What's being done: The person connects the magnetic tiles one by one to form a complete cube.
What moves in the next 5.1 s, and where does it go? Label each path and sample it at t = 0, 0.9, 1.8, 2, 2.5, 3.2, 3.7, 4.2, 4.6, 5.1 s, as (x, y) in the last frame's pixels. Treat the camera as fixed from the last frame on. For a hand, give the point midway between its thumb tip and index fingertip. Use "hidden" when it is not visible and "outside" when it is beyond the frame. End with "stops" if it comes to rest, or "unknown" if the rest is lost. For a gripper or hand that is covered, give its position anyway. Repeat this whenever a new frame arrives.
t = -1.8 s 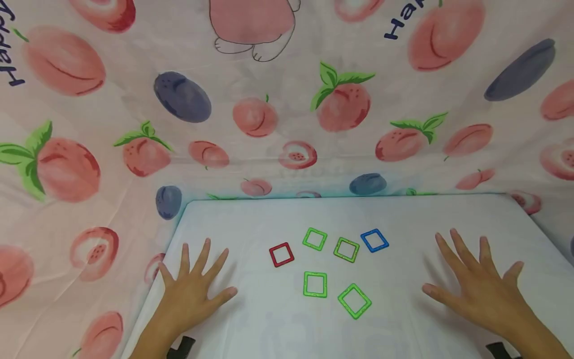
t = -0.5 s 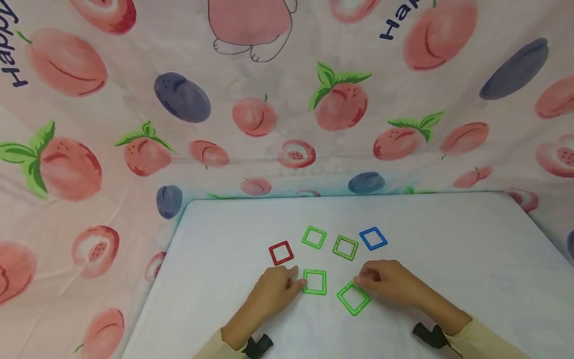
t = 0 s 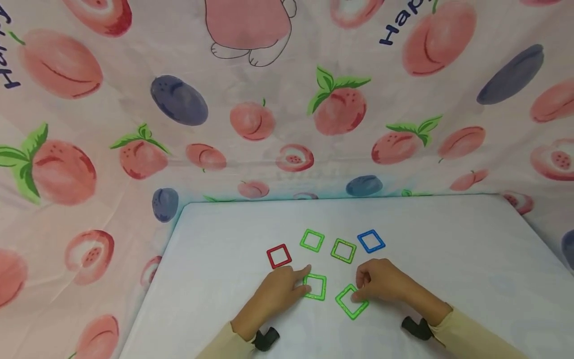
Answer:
green square magnetic tile: (314, 286) (312, 290) (309, 294) (308, 294) (308, 294) (309, 294) (307, 297) (312, 297) (314, 298) (315, 299)
green square magnetic tile: (352, 301) (356, 288) (336, 284) (326, 285) (321, 282) (318, 283) (316, 282) stops
right hand: (357, 294) (363, 287) (335, 281) (329, 282) (320, 280) (318, 284) (322, 287) (322, 283) stops

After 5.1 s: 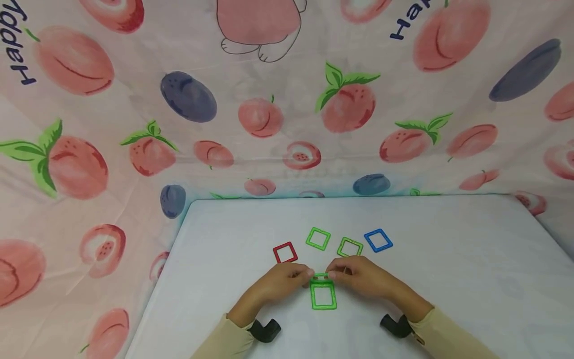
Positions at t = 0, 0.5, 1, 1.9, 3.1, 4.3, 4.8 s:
green and red square magnetic tile: (350, 248) (350, 248) (350, 248) (350, 248) (348, 251) (337, 271) (337, 273)
left hand: (314, 278) (317, 282) (318, 288) stops
right hand: (329, 276) (328, 272) (326, 272) (328, 266) (349, 262) (341, 276) (339, 274)

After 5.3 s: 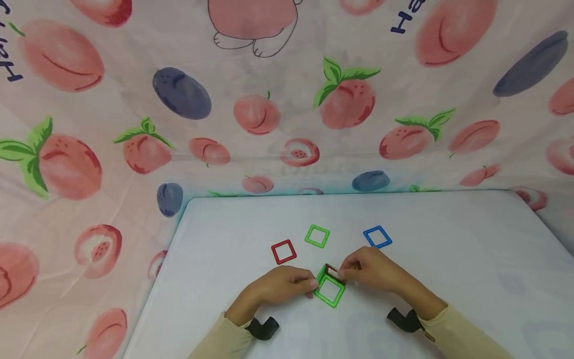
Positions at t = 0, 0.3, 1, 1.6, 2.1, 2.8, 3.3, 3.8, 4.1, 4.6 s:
green square magnetic tile: (320, 278) (320, 278) (319, 279) (314, 291) stops
green and red square magnetic tile: (335, 274) (335, 274) (333, 276) (324, 276) stops
blue square magnetic tile: (378, 237) (378, 237) (378, 237) (378, 237) (378, 237) (373, 233) (371, 234) (368, 243) (367, 247) (362, 265)
left hand: (317, 288) (316, 288) (317, 291) (320, 276) stops
right hand: (339, 275) (339, 275) (340, 277) (331, 275) (327, 272) (361, 243) (370, 242) (369, 254) (370, 258) (359, 263)

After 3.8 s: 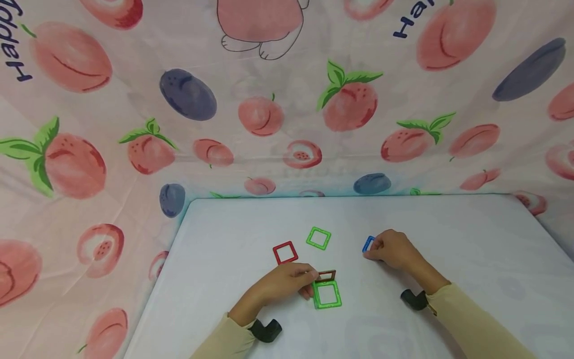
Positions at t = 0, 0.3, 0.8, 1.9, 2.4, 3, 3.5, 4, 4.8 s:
blue square magnetic tile: (370, 244) (369, 248) (364, 266) (344, 286) (343, 287) (341, 289) (340, 289) (337, 285) (337, 284)
left hand: (319, 280) (319, 280) (320, 279) (320, 279) (320, 279) (320, 278) (320, 279) (317, 289) (316, 292)
right hand: (371, 256) (371, 260) (361, 264) (341, 278) (342, 280) (339, 281) (339, 283) (338, 283) (328, 247)

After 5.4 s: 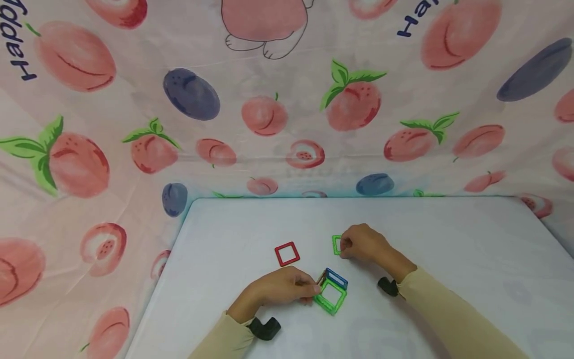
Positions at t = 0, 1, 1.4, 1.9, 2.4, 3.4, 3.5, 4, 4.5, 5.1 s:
blue square magnetic tile: (336, 278) (323, 268) stops
green square magnetic tile: (341, 245) (348, 273) (344, 282) stops
left hand: (319, 294) (320, 295) (320, 295) (320, 296) (320, 276) (322, 279) (322, 281) (322, 278) stops
right hand: (343, 255) (347, 274) (341, 280) (341, 279) (339, 278) (339, 279) (340, 280) (338, 272) (333, 269) (333, 270)

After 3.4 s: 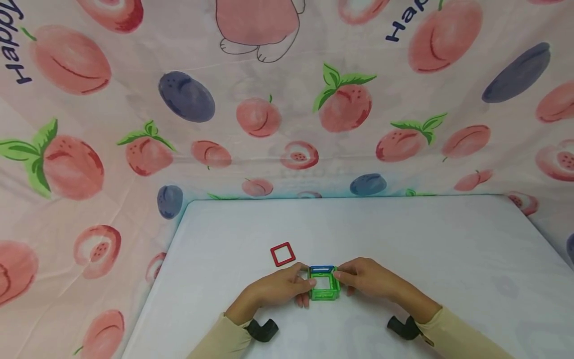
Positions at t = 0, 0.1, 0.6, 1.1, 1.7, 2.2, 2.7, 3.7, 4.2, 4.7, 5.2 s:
red square magnetic tile: (283, 254) (283, 254) (283, 254) (283, 254) (283, 254) (283, 254) (283, 254) (337, 249) (346, 255) (339, 258) (326, 269)
right hand: (334, 277) (334, 278) (332, 271) (328, 268) (327, 269) (324, 259) (304, 252) (340, 260) (349, 267) (342, 273) (331, 284)

